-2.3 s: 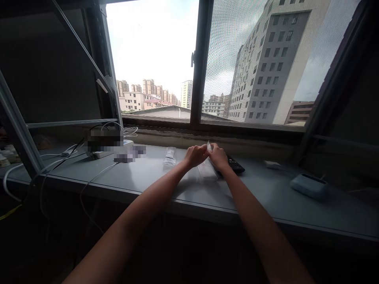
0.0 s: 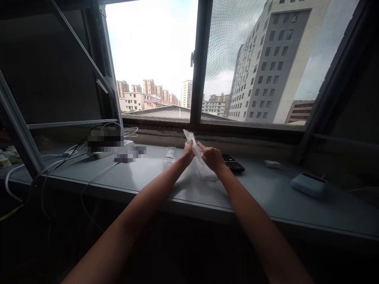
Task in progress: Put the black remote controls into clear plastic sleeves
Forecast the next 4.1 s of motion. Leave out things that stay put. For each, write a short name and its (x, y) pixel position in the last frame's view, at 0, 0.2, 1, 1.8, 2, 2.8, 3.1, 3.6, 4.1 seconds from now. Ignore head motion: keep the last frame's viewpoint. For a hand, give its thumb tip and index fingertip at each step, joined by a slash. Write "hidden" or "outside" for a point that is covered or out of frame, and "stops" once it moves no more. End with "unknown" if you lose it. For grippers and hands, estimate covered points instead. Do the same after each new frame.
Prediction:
clear plastic sleeve: (193, 144) (188, 142) (177, 142) (186, 144) stops
black remote control: (236, 165) (236, 165) (236, 165) (238, 165) (238, 164) (229, 151) (225, 144) (228, 146) (226, 140)
left hand: (190, 136)/(191, 138) (188, 134)/(189, 137) (174, 138)/(176, 138) (181, 137)/(188, 140) stops
right hand: (202, 152)/(199, 140) (202, 153)/(197, 141) (205, 157)/(199, 150) (221, 160)/(224, 161) (226, 159)/(228, 159) unknown

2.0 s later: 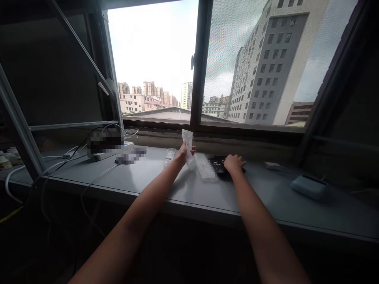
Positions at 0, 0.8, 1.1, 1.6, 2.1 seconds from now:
black remote control: (239, 166) (230, 152) (226, 146) (228, 148) (227, 142)

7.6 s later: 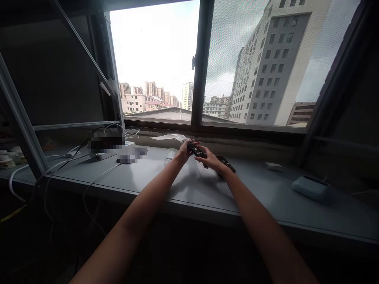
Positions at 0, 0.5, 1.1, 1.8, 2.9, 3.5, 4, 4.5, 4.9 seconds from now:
clear plastic sleeve: (172, 138) (185, 138) (195, 139) (193, 139) (196, 138) (192, 139) (177, 142) (185, 134) (191, 129)
black remote control: (197, 151) (205, 159) (207, 157) (208, 157) hidden (205, 161) (193, 154) (196, 148) (200, 143)
left hand: (190, 139)/(194, 140) (200, 140)/(203, 144) (199, 141)/(198, 144) (201, 143)/(199, 146) (202, 148)/(203, 150) (199, 139)/(201, 141) (184, 140)/(188, 138) (193, 137)/(197, 143) (197, 139)/(197, 148)
right hand: (194, 158)/(198, 146) (196, 153)/(198, 143) (199, 148)/(203, 145) (201, 148)/(202, 145) unknown

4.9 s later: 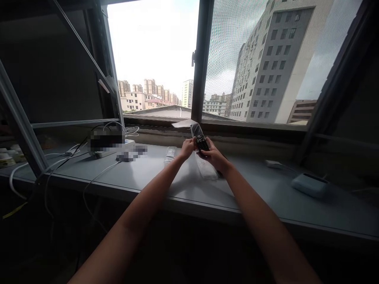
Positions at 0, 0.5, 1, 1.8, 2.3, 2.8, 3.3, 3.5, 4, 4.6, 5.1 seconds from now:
clear plastic sleeve: (191, 127) (192, 127) (180, 134) (180, 132) (173, 130) (180, 128) (186, 124) (189, 130) (192, 136) (185, 141) (187, 140)
black remote control: (200, 141) (198, 141) (190, 149) (188, 150) (185, 146) (188, 142) (191, 136) (192, 140) (195, 144) (188, 147) (189, 146)
left hand: (197, 137)/(197, 146) (189, 132)/(200, 139) (182, 135)/(189, 133) (180, 133)/(186, 133) (173, 131)/(184, 127) (183, 127)/(193, 127) (193, 129)/(202, 130) (192, 131)/(203, 133) (195, 137)/(202, 140) (181, 135)/(190, 133) (181, 134)/(191, 133)
right hand: (200, 151)/(206, 136) (199, 152)/(199, 144) (193, 162)/(189, 143) (189, 164)/(187, 149) (191, 159)/(192, 147) (193, 153)/(196, 143) (197, 151)/(200, 134) (195, 154)/(195, 138) (195, 155)/(194, 136) (190, 162)/(189, 143) (193, 156)/(192, 148)

